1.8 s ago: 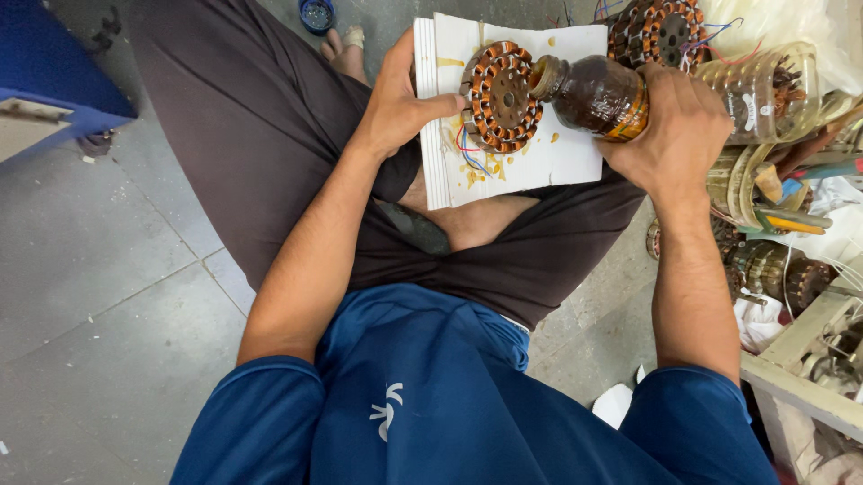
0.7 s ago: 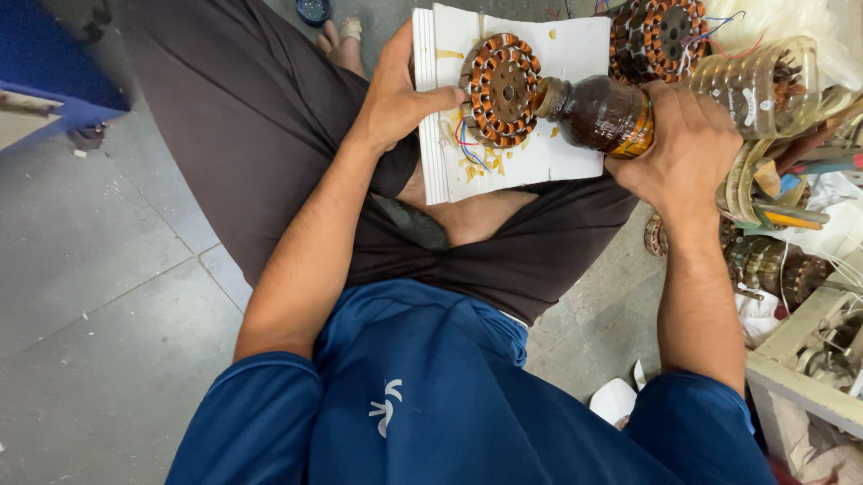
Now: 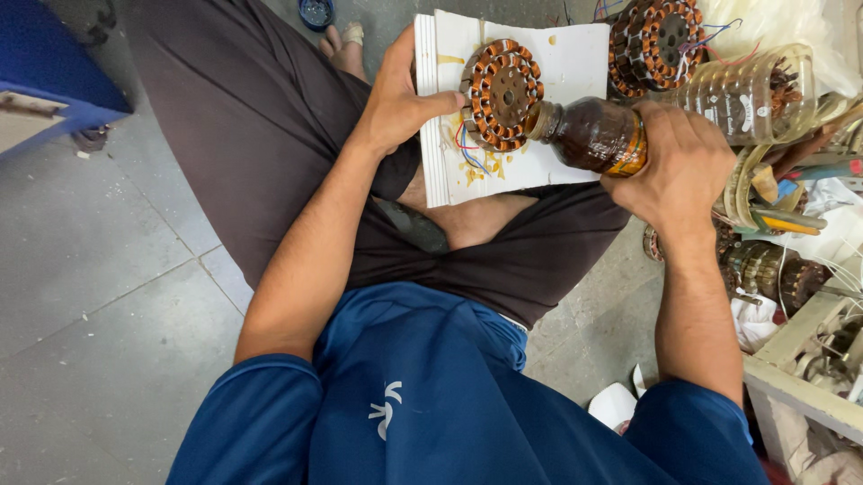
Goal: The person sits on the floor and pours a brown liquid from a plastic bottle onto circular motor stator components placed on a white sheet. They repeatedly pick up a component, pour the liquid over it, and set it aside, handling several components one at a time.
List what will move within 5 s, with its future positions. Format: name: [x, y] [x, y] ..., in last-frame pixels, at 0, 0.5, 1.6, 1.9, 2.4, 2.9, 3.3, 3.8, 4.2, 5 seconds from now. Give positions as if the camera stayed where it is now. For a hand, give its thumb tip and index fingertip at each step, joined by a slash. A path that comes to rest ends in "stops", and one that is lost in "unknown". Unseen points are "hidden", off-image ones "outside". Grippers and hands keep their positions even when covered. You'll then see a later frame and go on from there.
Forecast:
plastic bottle of brown liquid: [611, 139] [601, 144] [581, 120] [581, 110] [584, 88] [595, 71] [594, 62] [582, 67] [600, 53] [617, 68]
right hand: [620, 162]/[639, 113] [608, 165]/[629, 120] [595, 139]/[612, 91] [599, 127]/[615, 80] [609, 113]/[619, 65] [621, 100]/[631, 51] [611, 94]/[625, 43] [613, 95]/[618, 37] [626, 87]/[636, 32] [635, 97]/[656, 49]

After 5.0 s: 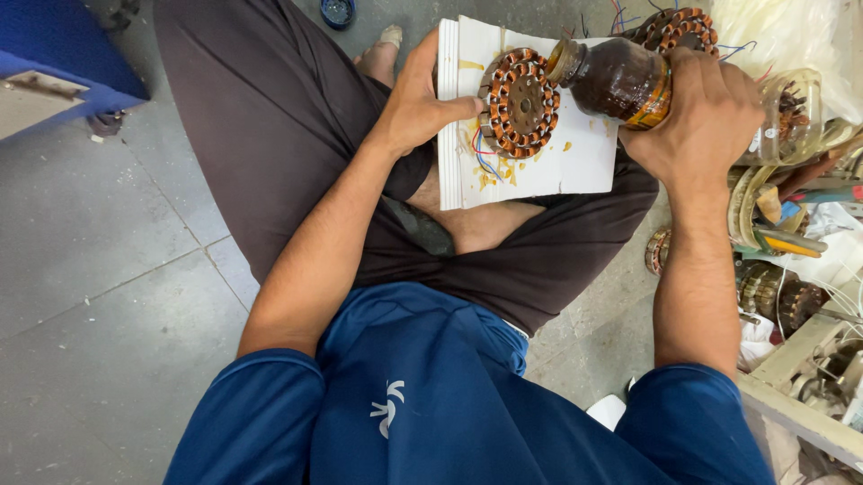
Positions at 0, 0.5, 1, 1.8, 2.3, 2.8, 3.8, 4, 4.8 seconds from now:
plastic bottle of brown liquid: [634, 86] [640, 105] [639, 128] [631, 153] [621, 165] [606, 169] [587, 150] [579, 142] [587, 99]
right hand: [649, 116]/[674, 71] [654, 135]/[678, 92] [647, 153]/[673, 113] [639, 177]/[662, 136] [629, 185]/[649, 144] [614, 185]/[634, 147] [591, 168]/[613, 128] [589, 165]/[610, 121] [605, 129]/[615, 80]

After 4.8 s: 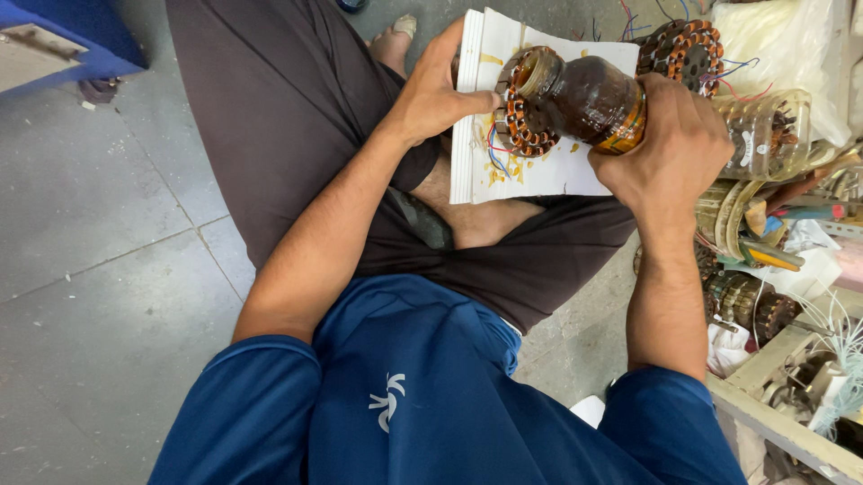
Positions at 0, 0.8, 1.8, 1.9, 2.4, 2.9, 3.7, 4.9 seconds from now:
plastic bottle of brown liquid: [608, 108] [652, 94] [684, 199] [685, 196] [691, 195] [699, 187] [638, 184] [659, 183]
copper-wound circular motor stator: [530, 102] [536, 106] [577, 118] [573, 117] [548, 116] [572, 123] outside outside
stained white sheet stack: [542, 112] [536, 114] [509, 109] stops
left hand: [494, 99]/[492, 23] [488, 77]/[484, 44] [555, 166]/[614, 35] [555, 171]/[609, 34] [541, 169]/[618, 33] [553, 169]/[646, 38] [86, 240]/outside [160, 153]/outside
right hand: [623, 139]/[639, 91] [612, 133]/[677, 88] [630, 187]/[669, 181] [633, 187]/[667, 178] [634, 186]/[674, 178] [646, 181]/[688, 172] [601, 181]/[641, 164] [595, 173]/[640, 163]

